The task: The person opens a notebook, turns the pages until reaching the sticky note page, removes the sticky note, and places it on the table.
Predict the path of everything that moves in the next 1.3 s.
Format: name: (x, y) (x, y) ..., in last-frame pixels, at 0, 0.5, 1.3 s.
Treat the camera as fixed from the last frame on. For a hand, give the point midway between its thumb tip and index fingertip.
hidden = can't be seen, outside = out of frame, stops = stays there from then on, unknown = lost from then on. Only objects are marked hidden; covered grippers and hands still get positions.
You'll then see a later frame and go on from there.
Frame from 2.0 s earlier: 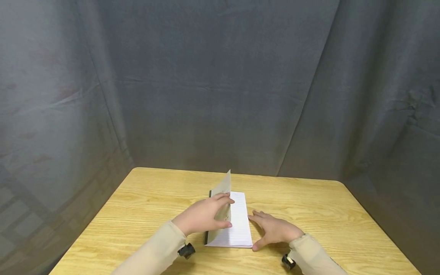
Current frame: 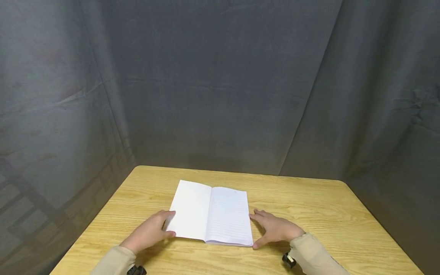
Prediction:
left hand: (176, 226) (175, 233) (202, 201)

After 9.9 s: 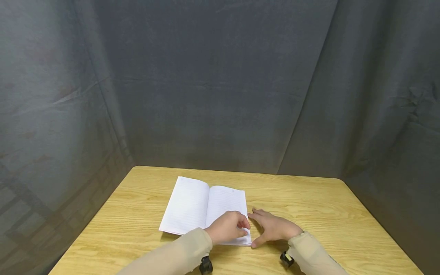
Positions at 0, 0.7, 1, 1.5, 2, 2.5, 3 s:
left hand: (250, 236) (249, 248) (248, 245) (245, 238) (240, 237) (222, 214) (192, 212)

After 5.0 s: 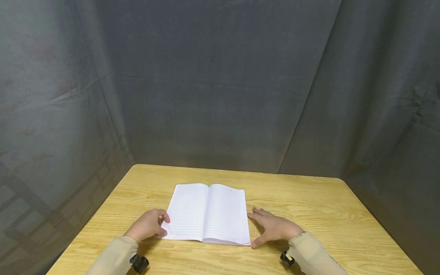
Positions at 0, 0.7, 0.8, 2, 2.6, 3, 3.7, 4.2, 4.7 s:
left hand: (166, 233) (197, 212) (205, 212) (242, 248) (242, 241) (239, 240) (240, 227) (221, 213) (191, 212)

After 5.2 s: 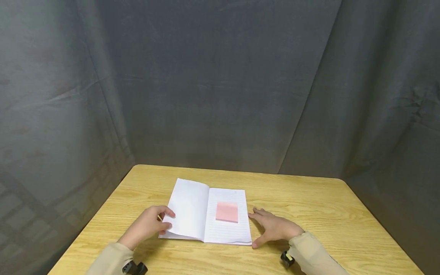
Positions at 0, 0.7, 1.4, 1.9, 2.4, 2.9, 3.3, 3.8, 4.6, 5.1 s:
left hand: (173, 226) (171, 235) stops

